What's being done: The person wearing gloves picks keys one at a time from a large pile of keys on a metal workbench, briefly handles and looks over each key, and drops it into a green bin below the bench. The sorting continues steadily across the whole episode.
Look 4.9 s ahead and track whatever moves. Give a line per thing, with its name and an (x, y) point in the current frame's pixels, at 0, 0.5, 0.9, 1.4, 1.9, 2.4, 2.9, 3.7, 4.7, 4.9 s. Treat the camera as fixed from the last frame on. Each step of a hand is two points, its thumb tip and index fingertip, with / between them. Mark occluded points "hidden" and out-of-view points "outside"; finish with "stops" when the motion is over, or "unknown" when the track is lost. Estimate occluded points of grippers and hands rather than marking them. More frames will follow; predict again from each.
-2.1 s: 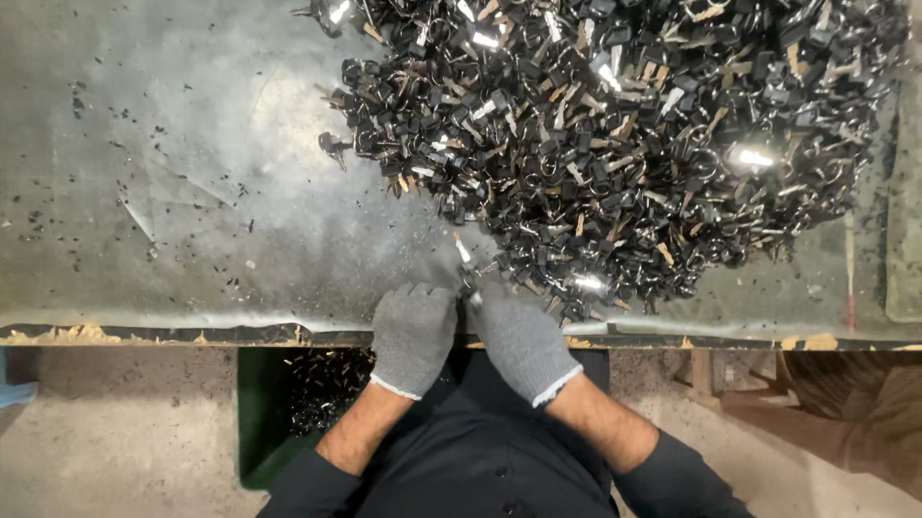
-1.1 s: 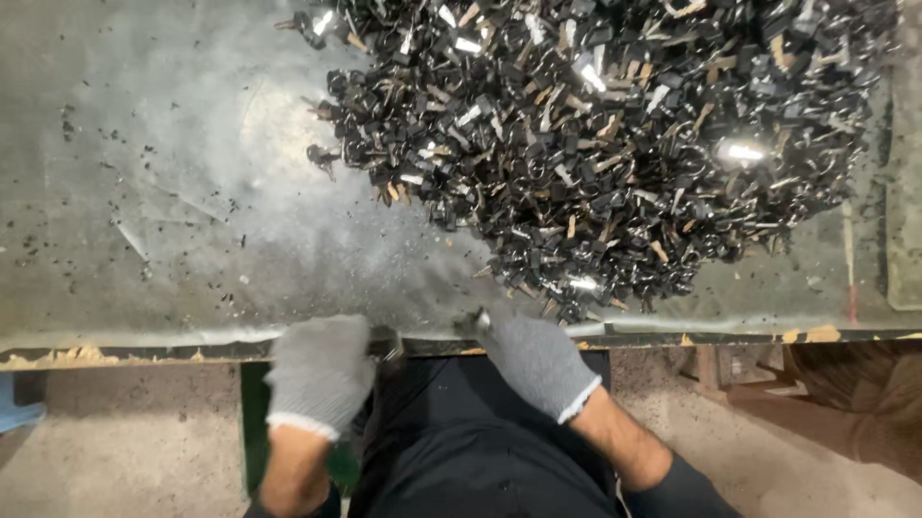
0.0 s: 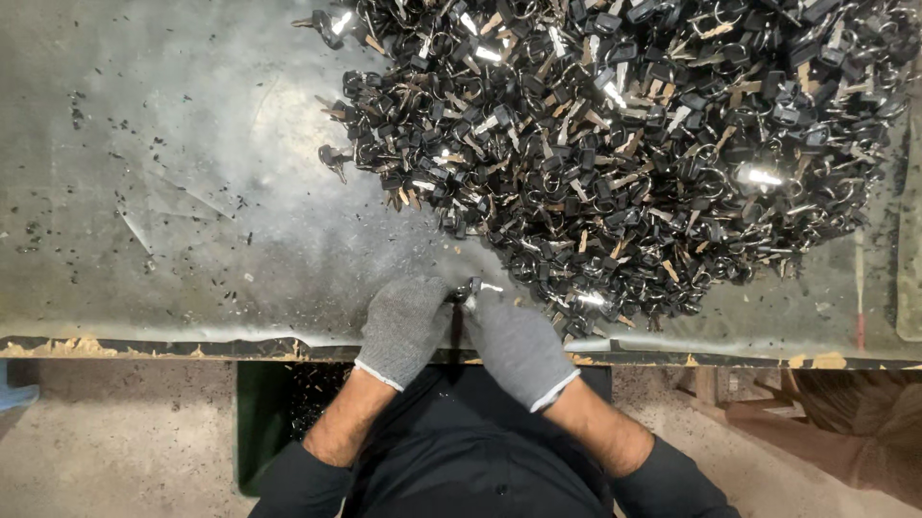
small metal hand tool: (471, 301) (470, 299) (473, 304) (478, 309) (508, 295) (480, 296) (472, 288) (479, 309) (490, 300) (478, 308)
left hand: (447, 310)/(452, 287) (448, 308)/(448, 304) (452, 308)/(451, 303) (458, 337)/(437, 334) (458, 294)/(454, 268) (451, 303)/(451, 280) (454, 298)/(465, 273) (453, 302)/(458, 272) (457, 305)/(453, 289) (452, 300)/(451, 276)
right hand: (476, 321)/(490, 305) (486, 315)/(490, 294) (486, 321)/(495, 309) (476, 323)/(484, 296) (500, 314)/(519, 296) (481, 310)/(491, 276) (488, 302)/(490, 277) (486, 307)/(487, 264) (490, 314)/(492, 260) (491, 321)/(502, 302)

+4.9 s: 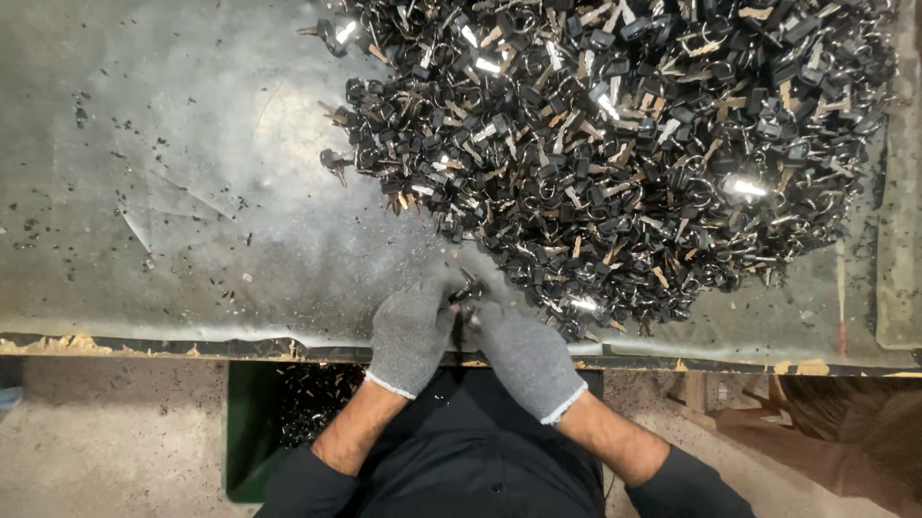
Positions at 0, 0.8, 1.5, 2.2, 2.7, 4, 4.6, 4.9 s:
small metal hand tool: (474, 317) (490, 295) (474, 309) (495, 293) (472, 298) (452, 341) (473, 305) (466, 303)
left hand: (449, 307)/(449, 284) (449, 315)/(451, 287) (453, 240)/(456, 226) (460, 299)/(468, 271) (452, 302)/(453, 291) (451, 305)/(452, 288) (448, 308)/(457, 284) (446, 309)/(452, 292)
right hand: (487, 329)/(498, 311) (489, 318)/(495, 281) (468, 322)/(491, 298) (494, 320)/(499, 307) (489, 310)/(496, 292) (458, 358)/(468, 341) (470, 322)/(487, 306) (482, 324)/(487, 310)

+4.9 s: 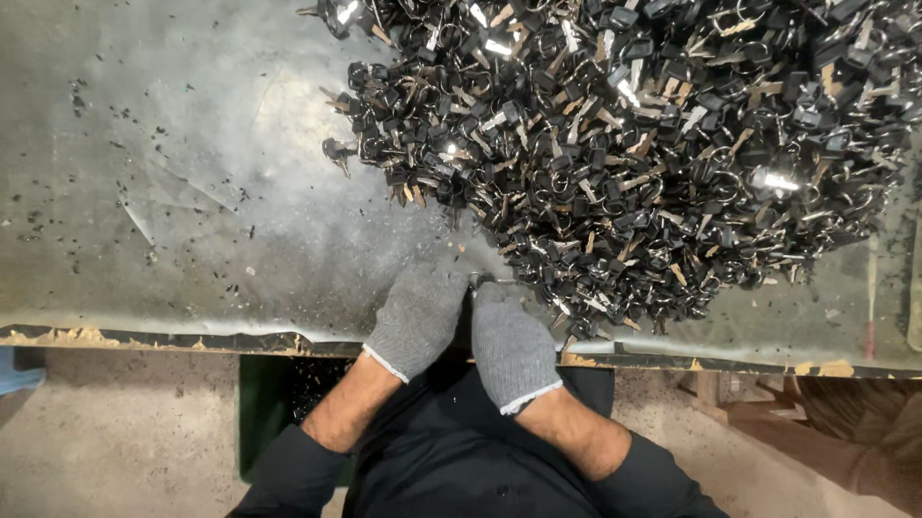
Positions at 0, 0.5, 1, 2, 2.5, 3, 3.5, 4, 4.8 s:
small metal hand tool: (474, 294) (498, 279) (477, 293) (472, 298) (480, 295) (471, 296) (474, 304) (486, 304) (482, 294)
black-headed keys on ring: (477, 281) (480, 275) (463, 262) (469, 280) (473, 287) hidden hidden hidden hidden
left hand: (454, 300)/(460, 282) (461, 293)/(468, 267) (454, 293)/(462, 262) (447, 294)/(452, 272) (459, 301)/(466, 285) (480, 207)/(492, 188) (481, 235)/(490, 211) (454, 296)/(448, 272) (451, 292)/(454, 269)
right hand: (491, 315)/(496, 301) (494, 299)/(510, 281) (497, 302)/(502, 278) (495, 313)/(500, 309) (492, 307)/(494, 283) (473, 314)/(497, 301) (478, 324)/(499, 314) (481, 310)/(487, 269) (480, 309)/(495, 295)

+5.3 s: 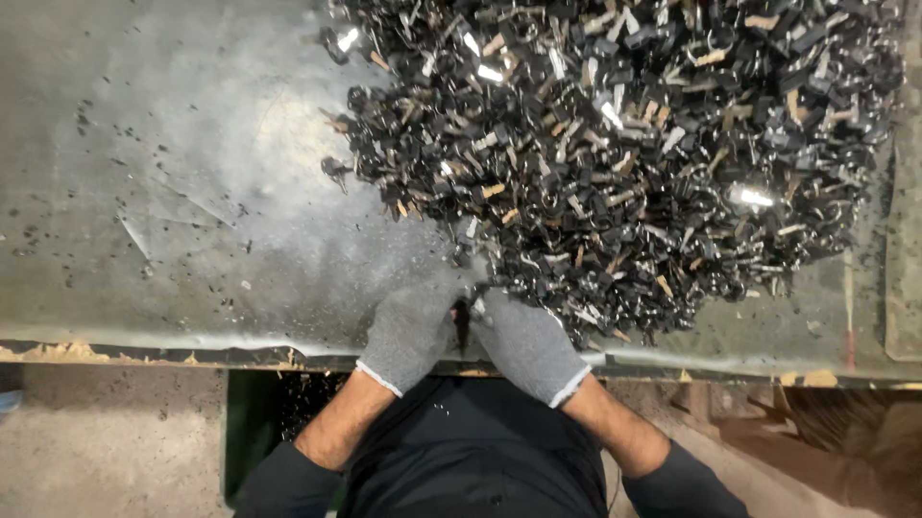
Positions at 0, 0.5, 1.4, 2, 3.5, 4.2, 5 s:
small metal hand tool: (478, 307) (472, 304) (478, 318) (451, 352) (470, 304) (468, 308) (480, 312)
left hand: (451, 314)/(461, 288) (449, 312)/(458, 294) (450, 318)/(441, 318) (482, 312)/(509, 289) (449, 312)/(454, 297) (451, 311)/(450, 302) (454, 316)/(444, 314)
right hand: (478, 330)/(492, 319) (490, 315)/(495, 305) (490, 331)/(494, 316) (454, 365)/(466, 342) (477, 321)/(487, 307) (483, 318)/(489, 307) (481, 328)/(496, 295)

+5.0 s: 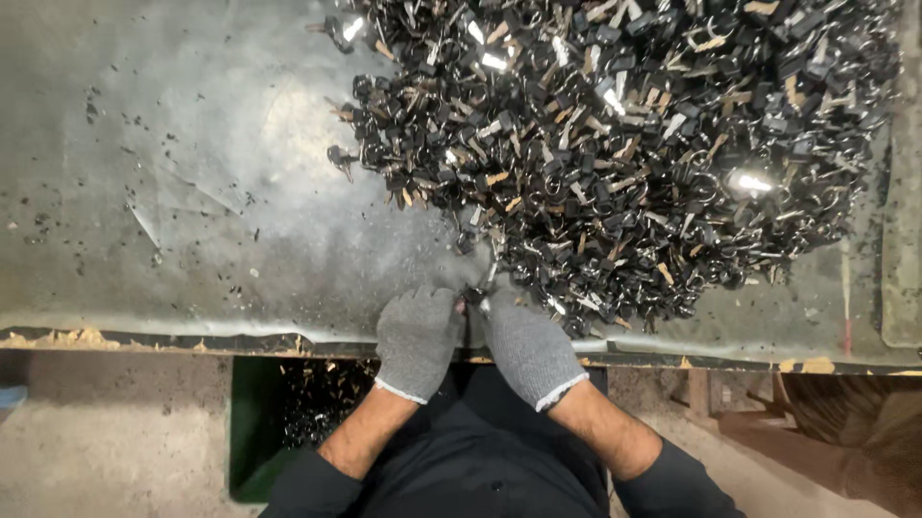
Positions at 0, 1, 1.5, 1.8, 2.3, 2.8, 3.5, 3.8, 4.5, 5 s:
small metal hand tool: (484, 305) (475, 317) (470, 314) (470, 319) (476, 296) (476, 295) (472, 291) (472, 289) (484, 269) (470, 299)
black-headed keys on ring: hidden hidden (433, 242) (454, 248) (478, 267) (472, 269) (475, 267) (469, 266) (462, 264) (458, 277)
left hand: (458, 309)/(449, 307) (418, 302)/(435, 283) (452, 250)/(431, 252) (460, 256)/(465, 250) (445, 298)/(457, 280) (446, 301)/(454, 281) (443, 292)/(463, 254) (446, 295)/(461, 258) (448, 296)/(449, 264) (452, 306)/(451, 303)
right hand: (485, 321)/(499, 288) (477, 327)/(486, 285) (468, 332)/(487, 309) (476, 336)/(490, 313) (472, 317)/(490, 304) (485, 305)/(494, 295) (488, 300)/(492, 285) (491, 303)/(491, 289) (481, 297)/(487, 269) (485, 312)/(489, 285)

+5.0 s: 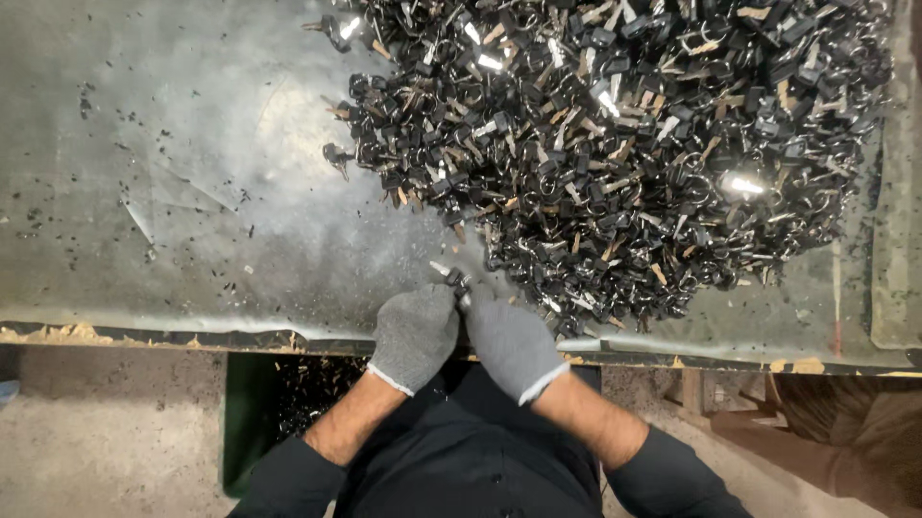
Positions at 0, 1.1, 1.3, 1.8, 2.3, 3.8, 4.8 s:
small metal hand tool: (465, 299) (470, 320) (467, 318) (484, 339) (474, 303) (480, 298) (476, 323)
black-headed keys on ring: (454, 278) (461, 309) (461, 308) hidden hidden hidden hidden
black-headed keys on ring: hidden hidden hidden (469, 281) (468, 278) (474, 278) (466, 306)
left hand: (448, 307)/(447, 304) (448, 328)/(442, 329) (449, 330)/(448, 331) (471, 312)/(454, 299) (455, 308)/(457, 295) (444, 306)/(451, 279) (456, 325)/(447, 328)
right hand: (480, 312)/(485, 286) (485, 333)/(492, 327) (473, 332)/(485, 319) (485, 354)/(492, 315) (487, 318)/(494, 292) (482, 316)/(497, 290) (497, 333)/(502, 327)

